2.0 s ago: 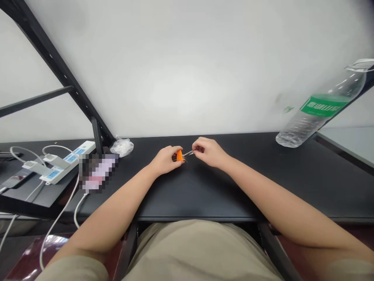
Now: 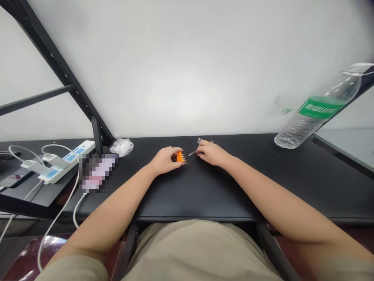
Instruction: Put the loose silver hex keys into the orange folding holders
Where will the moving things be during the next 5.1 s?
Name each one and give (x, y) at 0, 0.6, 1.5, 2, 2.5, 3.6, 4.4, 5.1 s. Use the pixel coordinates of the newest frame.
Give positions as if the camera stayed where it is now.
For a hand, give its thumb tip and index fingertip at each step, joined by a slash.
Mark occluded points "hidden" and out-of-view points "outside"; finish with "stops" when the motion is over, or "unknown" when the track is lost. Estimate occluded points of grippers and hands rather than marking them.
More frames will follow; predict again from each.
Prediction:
silver hex key: hidden hidden hidden hidden hidden (193, 154) (188, 152) (186, 151)
right hand: (200, 154)/(197, 154) (202, 161)/(203, 161) (194, 154)/(191, 159) (192, 157)/(189, 161) (191, 155)/(193, 156) (199, 154)/(199, 156) (195, 151)/(193, 154) (190, 154)/(187, 155)

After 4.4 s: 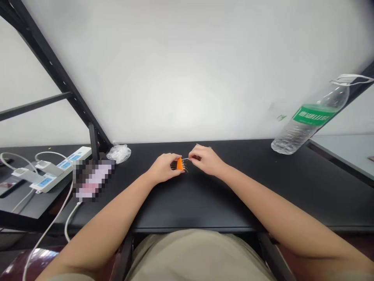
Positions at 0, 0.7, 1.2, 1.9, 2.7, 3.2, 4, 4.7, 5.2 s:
orange hex key holder: (179, 164) (181, 165) (182, 165) (181, 165) (180, 166) (180, 166) (180, 167) (183, 165) (170, 157)
silver hex key: hidden hidden hidden hidden (192, 163) (186, 161) (186, 162) (186, 160) hidden
left hand: (183, 172)/(183, 158) (185, 173)/(185, 160) (186, 175)/(186, 161) (185, 174)/(186, 160) (184, 174)/(185, 162) (184, 174)/(185, 163) (184, 175)/(185, 163) (186, 175)/(189, 162) (173, 161)/(174, 150)
right hand: (194, 158)/(191, 161) (188, 161)/(185, 163) (187, 161)/(187, 167) (186, 161)/(190, 168) (197, 166)/(196, 167) (193, 164)/(194, 167) (193, 164)/(193, 167) (185, 160)/(188, 163) (205, 155)/(201, 154)

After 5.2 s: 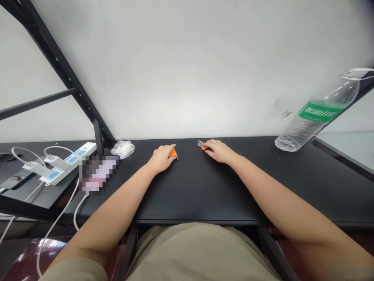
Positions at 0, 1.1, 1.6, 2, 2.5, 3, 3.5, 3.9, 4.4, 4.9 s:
orange hex key holder: (205, 147) (189, 159) (190, 159) (189, 161) (186, 164) (182, 161) stops
bunch of silver hex keys: hidden hidden (195, 159) (193, 157) (200, 158) (209, 164) (210, 161) (209, 161) (201, 162) (197, 156)
left hand: (175, 157)/(176, 146) (189, 160)/(189, 156) (192, 166)/(190, 161) (192, 167)/(189, 161) (189, 169)/(182, 168) (185, 166)/(178, 166) (184, 165)/(179, 164) (184, 165)/(179, 163) (184, 165)/(179, 164) (181, 165)/(181, 160)
right hand: (207, 151)/(203, 150) (187, 150)/(190, 159) (190, 146)/(192, 157) (190, 145)/(195, 157) (195, 144)/(203, 152) (197, 153)/(205, 158) (206, 145)/(210, 149) (216, 159)/(209, 157) (207, 160)/(198, 158) (203, 159)/(203, 156)

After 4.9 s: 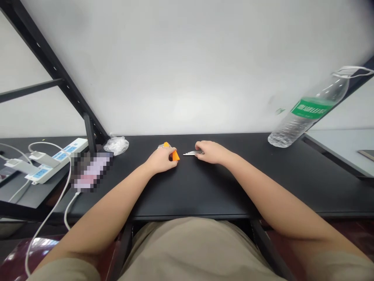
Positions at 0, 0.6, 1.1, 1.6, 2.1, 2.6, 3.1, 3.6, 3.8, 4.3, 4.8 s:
left hand: (176, 162)/(177, 157) (175, 162)/(177, 157) (178, 162)/(174, 161) (179, 162)/(180, 155) (180, 162)/(181, 150) (179, 161)/(180, 150) (179, 159)/(180, 147) (182, 160)/(187, 150) (181, 159)/(185, 148) (181, 159)/(185, 146) (178, 157)/(181, 146)
right hand: (198, 156)/(198, 152) (193, 156)/(192, 157) (192, 156)/(191, 158) (181, 160)/(183, 162) (195, 152)/(195, 153) (199, 155)/(200, 157) (194, 154)/(193, 157) (181, 155)/(186, 157) (183, 153)/(188, 157) (189, 155)/(193, 159) (197, 159)/(196, 158)

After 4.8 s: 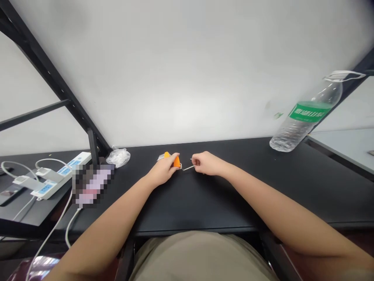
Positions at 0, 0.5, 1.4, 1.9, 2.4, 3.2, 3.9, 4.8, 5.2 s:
silver hex key: hidden hidden hidden (196, 163) (187, 165) (187, 163) (185, 162) (183, 165) (182, 165)
right hand: (198, 169)/(196, 167) (193, 163)/(194, 162) (194, 160)/(192, 161) (202, 165)/(202, 166) (194, 167)/(191, 168) (194, 162)/(191, 164) (185, 160)/(186, 164) (183, 166)/(183, 167) (182, 166)/(184, 166)

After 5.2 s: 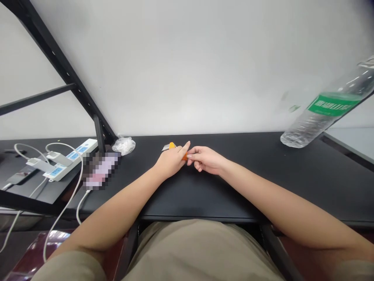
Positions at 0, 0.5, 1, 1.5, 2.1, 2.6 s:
silver hex key: hidden hidden (202, 151) (191, 152) (191, 152) (186, 151)
left hand: (185, 159)/(189, 143) (183, 159)/(184, 148) (183, 159)/(186, 148) (185, 161)/(187, 149) (187, 161)/(188, 153) (185, 159)/(184, 149)
right hand: (187, 155)/(189, 156) (203, 150)/(202, 150) (209, 153)/(210, 154) (200, 157)/(198, 157) (189, 149)/(194, 152) (189, 154)/(186, 154)

